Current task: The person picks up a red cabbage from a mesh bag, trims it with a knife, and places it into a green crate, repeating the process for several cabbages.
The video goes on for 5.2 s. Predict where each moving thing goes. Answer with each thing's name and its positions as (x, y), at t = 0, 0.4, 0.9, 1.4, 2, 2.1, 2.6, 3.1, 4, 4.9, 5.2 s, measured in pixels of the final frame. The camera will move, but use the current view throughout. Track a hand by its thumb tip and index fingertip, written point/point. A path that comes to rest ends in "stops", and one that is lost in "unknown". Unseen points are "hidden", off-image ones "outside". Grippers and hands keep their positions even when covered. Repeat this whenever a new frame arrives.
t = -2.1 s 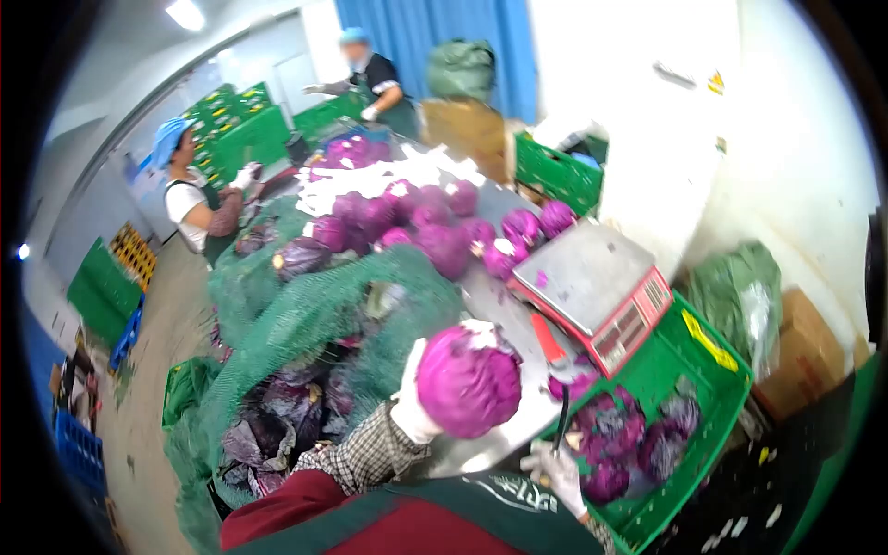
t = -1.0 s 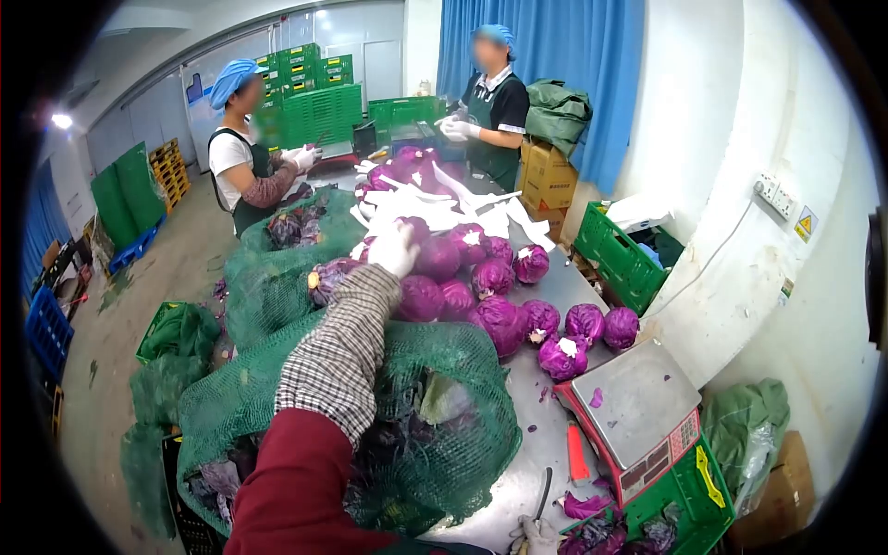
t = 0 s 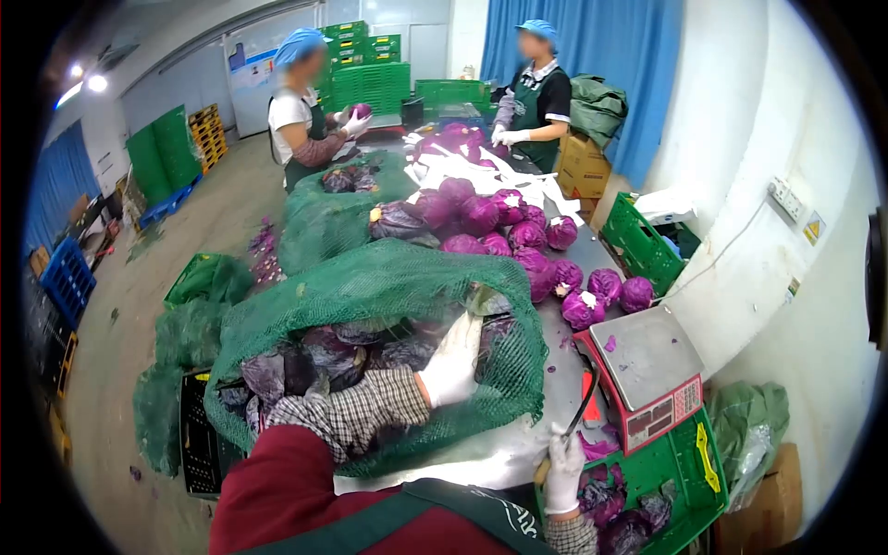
red cabbage: (486, 336) (492, 340) (508, 363) (492, 367) (586, 453) (585, 474) (576, 446) (584, 449) (592, 447) (562, 459) (565, 460)
curved knife with wooden handle: (574, 420) (514, 377) (561, 376) (555, 382) (612, 495) (599, 514) (589, 496) (579, 491) (595, 488) (590, 468) (596, 458)
left hand: (495, 388)/(480, 313) (505, 385)/(496, 309) (482, 404)/(481, 344) (480, 360)/(470, 334) (564, 457)/(575, 401) (587, 459)/(600, 424) (561, 480)/(595, 420) (565, 489)/(595, 428) (597, 483)/(612, 436) (542, 480)/(567, 432) (544, 482)/(571, 438)
right hand: (551, 439)/(551, 430) (491, 403)/(494, 386) (539, 394)/(541, 380) (521, 417)/(526, 400) (574, 511)/(585, 488) (569, 523)/(577, 509) (562, 510)/(565, 495) (565, 512)/(574, 507) (590, 499)/(587, 507) (579, 481)/(582, 470) (579, 473)/(587, 463)

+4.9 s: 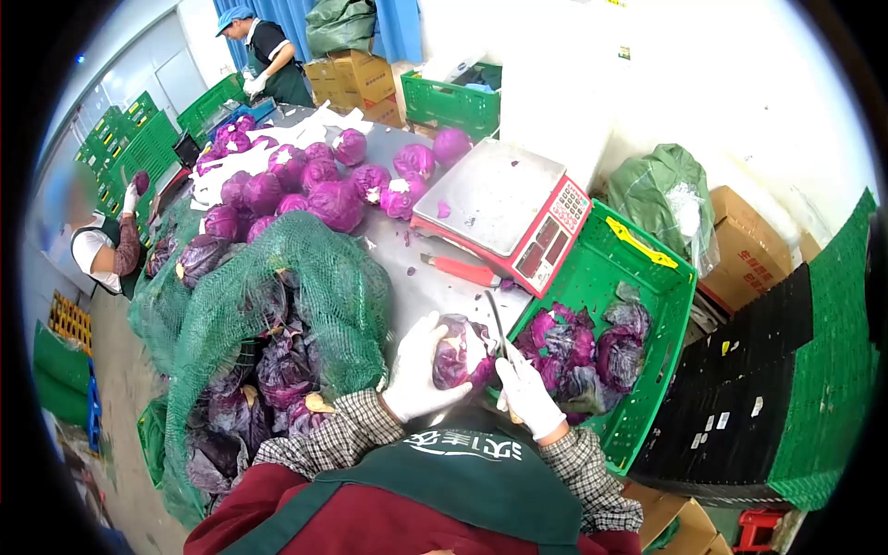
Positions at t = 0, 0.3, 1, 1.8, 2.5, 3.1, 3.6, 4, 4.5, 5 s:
red cabbage: (461, 355) (462, 355) (436, 347) (463, 332) (461, 332) (469, 332) (426, 341) (446, 338) (479, 344) (465, 337)
curved knife with wooden handle: (502, 341) (508, 325) (623, 300) (500, 321) (581, 337) (494, 323) (544, 344) (624, 382) (518, 343) (496, 343)
left hand: (462, 386)/(443, 327) (466, 386)/(448, 331) (451, 373)/(420, 307) (474, 368)/(457, 292) (455, 370)/(451, 289) (485, 368)/(463, 298) (419, 381)/(384, 310) (444, 361)/(431, 298) (484, 371)/(467, 307) (475, 378)/(454, 292)
right hand: (499, 363)/(498, 347) (502, 351)/(504, 335) (610, 331)/(623, 309) (499, 344)/(517, 311) (569, 354)/(581, 337) (493, 348)/(498, 332) (529, 380)/(534, 357) (619, 392)/(629, 385) (499, 374)/(510, 349) (483, 365)/(500, 330)

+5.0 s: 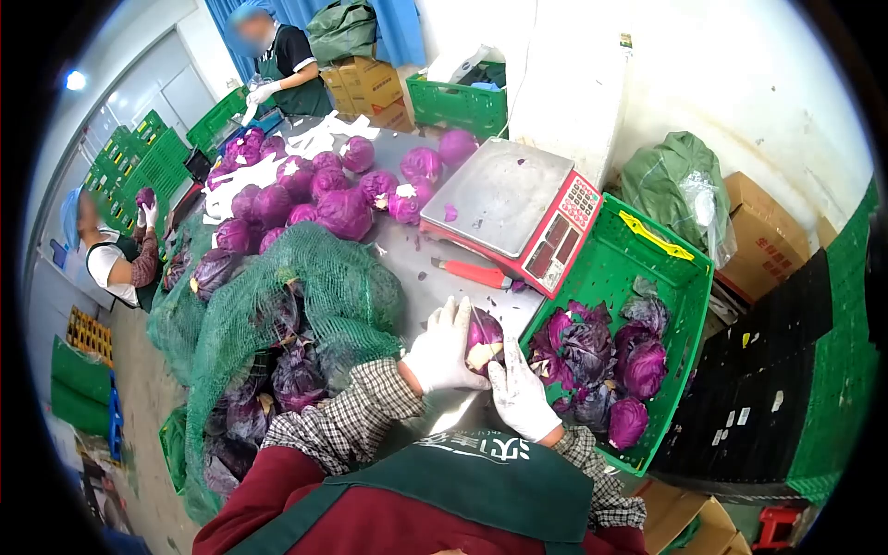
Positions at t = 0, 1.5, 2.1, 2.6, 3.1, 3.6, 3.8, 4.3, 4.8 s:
red cabbage: (473, 341) (464, 353) (455, 359) (460, 346) (465, 351) (452, 367) (455, 367) (463, 385) (483, 352)
curved knife with wooden handle: (505, 347) (524, 356) (528, 347) (513, 339) (498, 331) (507, 336) (491, 332) (523, 373) (508, 354)
left hand: (484, 383)/(461, 297) (476, 376)/(452, 309) (459, 388)/(435, 319) (454, 338)/(453, 303) (472, 372)/(463, 311) (443, 410)/(430, 340) (444, 411)/(435, 344) (438, 419)/(459, 385) (483, 387)/(469, 311)
right hand: (492, 370)/(508, 334) (508, 368)/(517, 346) (517, 367)/(531, 337) (524, 391)/(529, 383) (486, 359)/(496, 335) (494, 370)/(502, 345) (488, 366)/(489, 358) (525, 377)/(526, 373) (509, 382)/(522, 346)

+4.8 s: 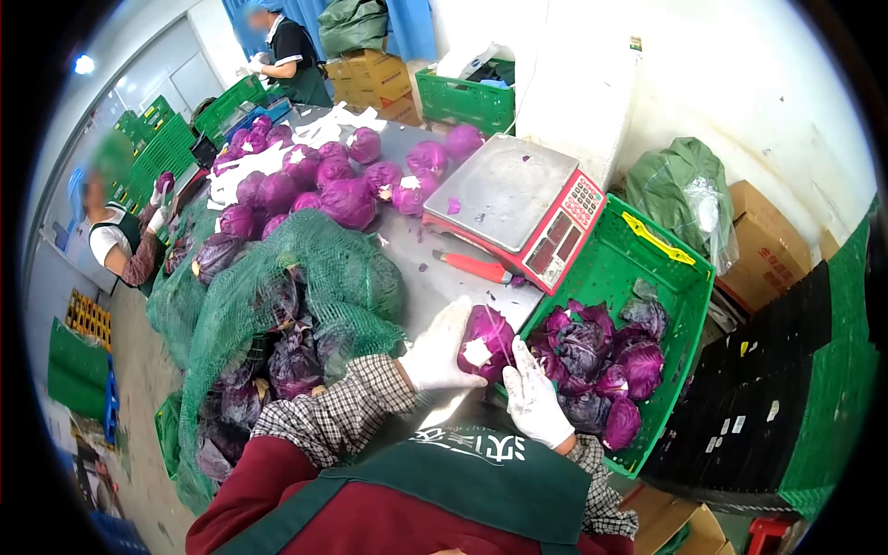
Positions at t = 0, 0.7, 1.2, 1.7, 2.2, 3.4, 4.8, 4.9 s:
red cabbage: (480, 344) (485, 334) (474, 357) (453, 342) (448, 336) (433, 347) (455, 354) (456, 354)
curved knife with wooden handle: (505, 347) (497, 327) (558, 319) (566, 342) (456, 341) (545, 339) (491, 348) (474, 334)
left hand: (479, 379)/(468, 303) (493, 358)/(473, 300) (464, 396)/(459, 331) (448, 345)/(430, 311) (450, 324)/(437, 309) (433, 347)/(421, 307) (455, 371)/(457, 305) (457, 370)/(457, 305)
right hand: (504, 375)/(519, 340) (506, 349)/(505, 333) (556, 341)/(555, 335) (561, 369)/(570, 346) (465, 366)/(468, 350) (535, 358)/(539, 352) (483, 368)/(489, 346) (487, 365)/(490, 347)

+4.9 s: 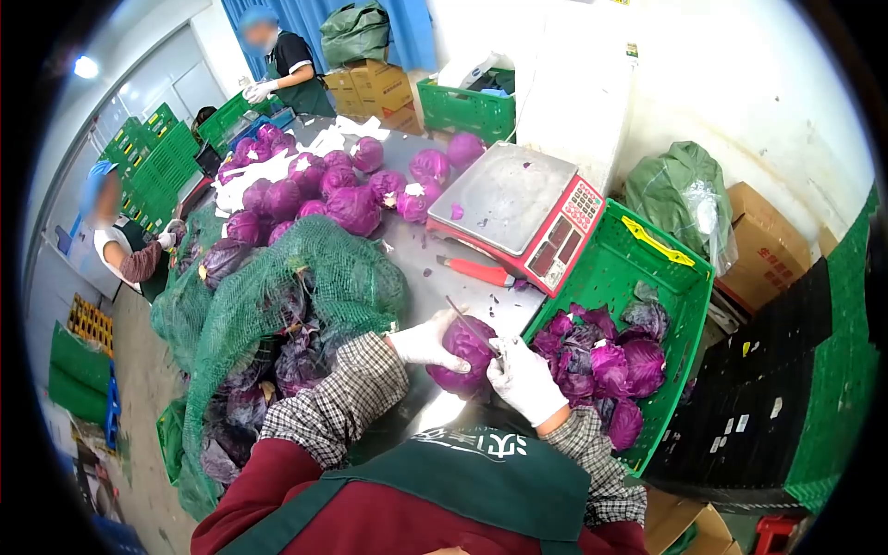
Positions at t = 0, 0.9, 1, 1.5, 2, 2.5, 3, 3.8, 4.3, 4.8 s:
red cabbage: (461, 355) (465, 357) (469, 359) (459, 345) (452, 350) (467, 349) (481, 365) (490, 376) (460, 344) (442, 339)
curved knife with wooden handle: (479, 334) (494, 322) (495, 321) (502, 316) (546, 319) (612, 304) (508, 337) (512, 315) (610, 329) (491, 327)
left hand: (462, 370)/(461, 308) (466, 378)/(471, 297) (462, 385)/(468, 297) (451, 345)/(428, 275) (459, 343)/(449, 310) (468, 376)/(462, 312) (484, 394)/(461, 319) (484, 407)/(482, 337) (463, 371)/(430, 313) (440, 338)/(435, 315)
right hand: (492, 364)/(494, 346) (525, 332)/(528, 325) (574, 322)/(575, 318) (496, 338)/(502, 336) (533, 339)/(537, 338) (601, 321)/(607, 314) (503, 371)/(509, 344) (521, 335)/(519, 324) (603, 345)/(623, 326) (470, 351)/(479, 341)

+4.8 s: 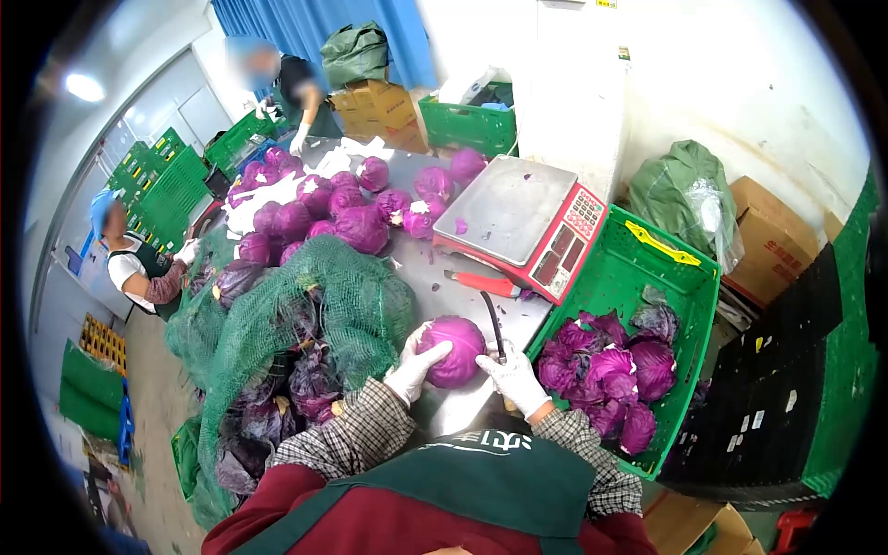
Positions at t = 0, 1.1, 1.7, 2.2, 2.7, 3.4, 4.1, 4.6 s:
red cabbage: (451, 351) (408, 355) (382, 356) (269, 227) (268, 251) stops
red cabbage: hidden hidden hidden hidden hidden (235, 367) (268, 380) (264, 361)
curved knife with wooden handle: (498, 337) (490, 313) (520, 289) (520, 337) (460, 334) (350, 351) (318, 331) (335, 330)
left hand: (448, 349)/(443, 327) (377, 318)/(417, 308) (337, 312)/(382, 288) (242, 213)/(252, 229) (209, 263)/(227, 260) (259, 379)/(242, 365) (299, 406)/(266, 383) (228, 365)/(239, 372)
right hand: (478, 361)/(487, 351) (464, 360)/(465, 323) (517, 307)/(515, 293) (511, 344)/(514, 321) (451, 386)/(446, 388) (351, 392)/(345, 387) (322, 376)/(318, 372) (342, 372)/(332, 364)

